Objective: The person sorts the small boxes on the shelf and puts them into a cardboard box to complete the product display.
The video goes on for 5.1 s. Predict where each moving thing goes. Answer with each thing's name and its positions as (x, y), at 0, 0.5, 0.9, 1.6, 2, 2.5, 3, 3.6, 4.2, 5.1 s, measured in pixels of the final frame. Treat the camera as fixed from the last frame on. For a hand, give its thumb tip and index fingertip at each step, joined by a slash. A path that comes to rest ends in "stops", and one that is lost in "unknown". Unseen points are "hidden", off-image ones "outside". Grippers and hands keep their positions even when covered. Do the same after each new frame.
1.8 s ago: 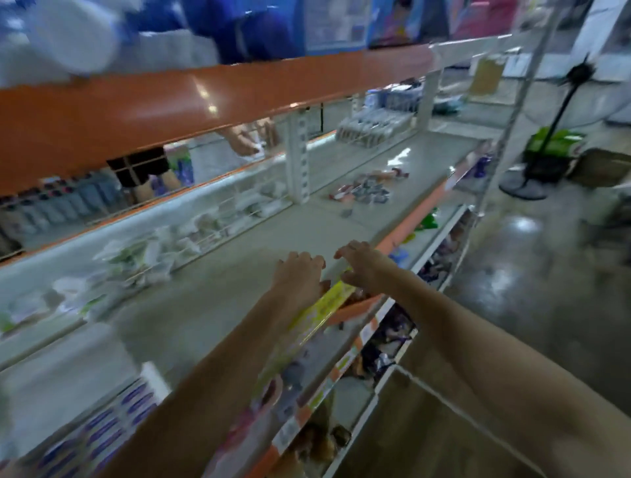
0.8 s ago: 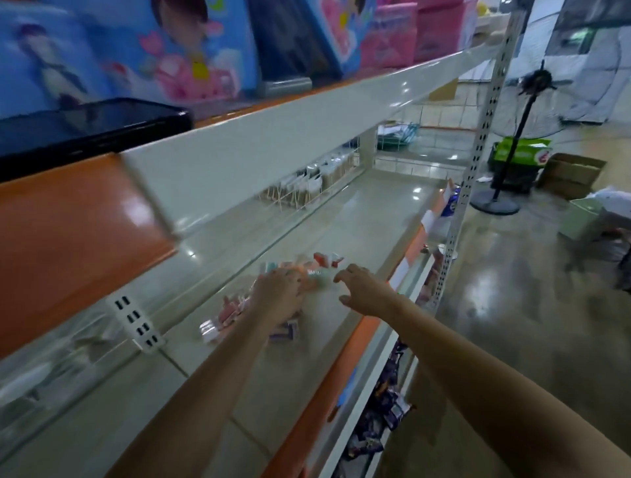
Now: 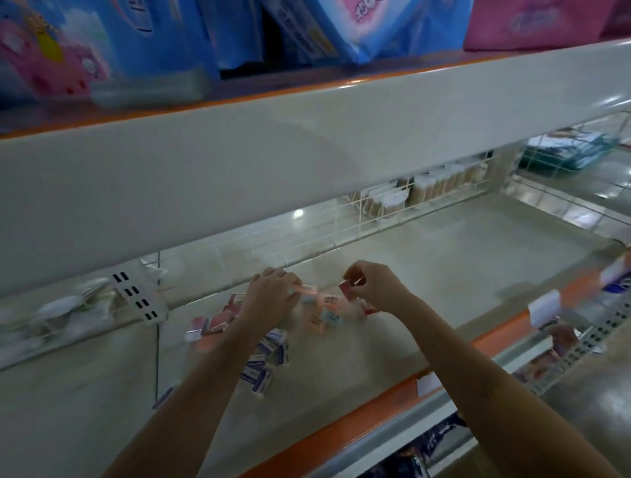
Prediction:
pink eraser: (307, 291) (233, 321) outside hidden hidden hidden hidden hidden hidden outside
red and white boxed eraser: (349, 290) (266, 311) (52, 448) outside hidden outside outside outside outside outside
left hand: (299, 286)/(299, 275) (220, 323)/(226, 325) outside unknown
right hand: (344, 288)/(346, 278) (264, 320)/(261, 304) (34, 423)/(62, 438) outside unknown

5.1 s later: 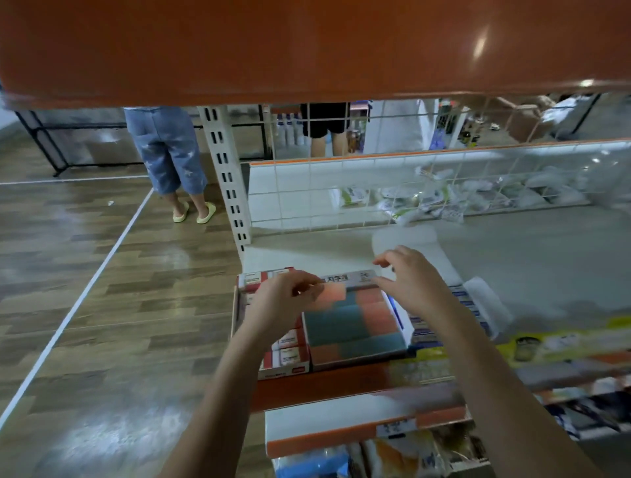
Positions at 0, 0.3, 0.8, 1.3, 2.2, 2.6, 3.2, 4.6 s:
pink eraser: (331, 293) (367, 289) (377, 288) (377, 292) hidden hidden hidden hidden
left hand: (320, 284)/(323, 278) (356, 275)/(353, 273) (363, 277)/(356, 275) (363, 279)/(360, 276) outside outside outside outside
right hand: (371, 273)/(372, 258) (388, 285)/(390, 278) (392, 286)/(387, 282) (393, 285)/(388, 281) outside outside outside outside

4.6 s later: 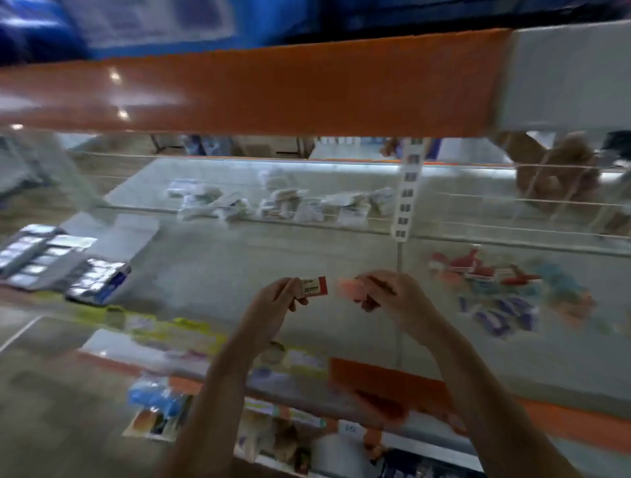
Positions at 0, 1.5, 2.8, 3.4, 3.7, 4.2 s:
red and white boxed eraser: (314, 287) (16, 235) (30, 238) (28, 238) (29, 236) hidden
pink eraser: (352, 289) (42, 235) (51, 249) stops
left hand: (292, 281)/(301, 297) (9, 230)/(9, 239) (19, 235)/(32, 233) (22, 231)/(31, 229) (25, 233)/(29, 230) (37, 223)/(51, 213)
right hand: (358, 280)/(352, 284) (41, 230)/(49, 230) (48, 241)/(56, 238) (34, 243)/(43, 238) (32, 240)/(41, 236) (56, 232)/(66, 220)

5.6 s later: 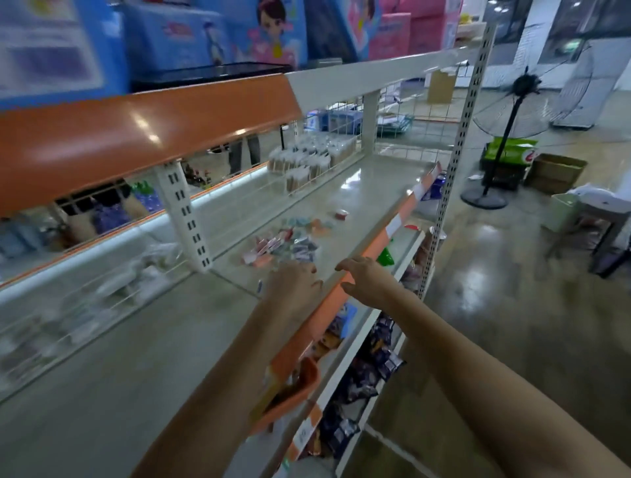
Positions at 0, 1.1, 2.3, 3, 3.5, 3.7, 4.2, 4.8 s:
pink eraser: hidden (317, 226) outside hidden hidden hidden hidden hidden
teal eraser: hidden (331, 218) outside hidden hidden hidden hidden hidden
left hand: (318, 277)/(310, 273) (318, 225)/(312, 225) outside unknown
right hand: (343, 281)/(338, 264) (334, 218)/(330, 218) outside unknown

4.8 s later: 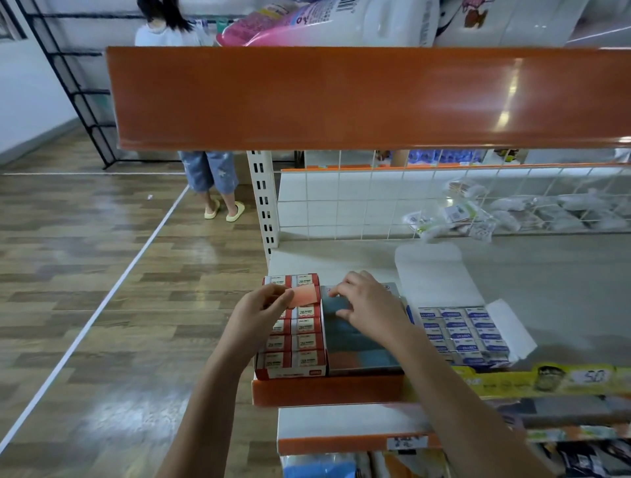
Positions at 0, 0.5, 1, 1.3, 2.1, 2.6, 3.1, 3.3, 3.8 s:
pink eraser: (303, 296) (312, 300) (345, 320) (343, 322) (341, 323) (341, 322) (333, 322) stops
left hand: (291, 292)/(295, 291) (301, 295)/(306, 291) (341, 304)/(340, 300) (341, 304)/(338, 298) (350, 315)/(350, 306) (353, 302)/(349, 295) (525, 290)/(517, 274) outside outside
right hand: (331, 307)/(325, 286) (333, 308)/(330, 290) (362, 298)/(359, 282) (361, 297)/(356, 282) (358, 300)/(352, 292) (362, 296)/(354, 286) (539, 297)/(538, 273) outside outside

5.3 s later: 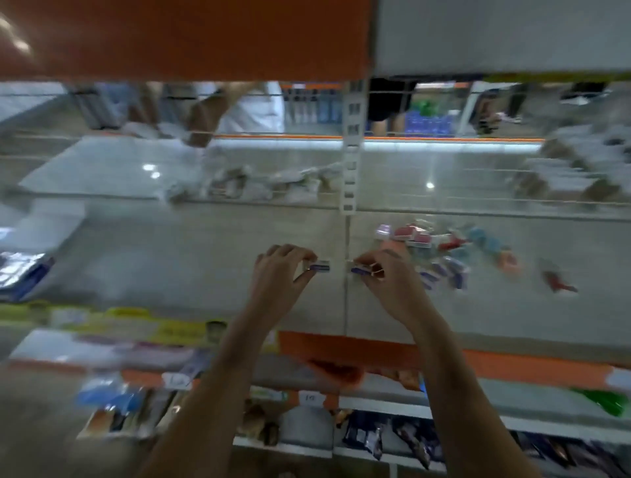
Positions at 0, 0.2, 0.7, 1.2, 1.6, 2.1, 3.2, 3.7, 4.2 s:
blue and white boxed eraser: (318, 267) (236, 281) outside outside outside outside (13, 260) (36, 257) hidden
blue and white boxed eraser: (361, 269) (268, 275) outside outside outside outside outside stops
left hand: (312, 268)/(313, 255) (228, 288)/(229, 273) outside outside outside outside (8, 256)/(23, 247) (31, 251)/(42, 241) (29, 242)/(49, 231)
right hand: (362, 274)/(355, 259) (276, 277)/(266, 266) (18, 310)/(2, 300) outside (0, 278)/outside outside/(5, 277) (4, 271)/(15, 270) (43, 254)/(54, 246) (62, 265)/(76, 257)

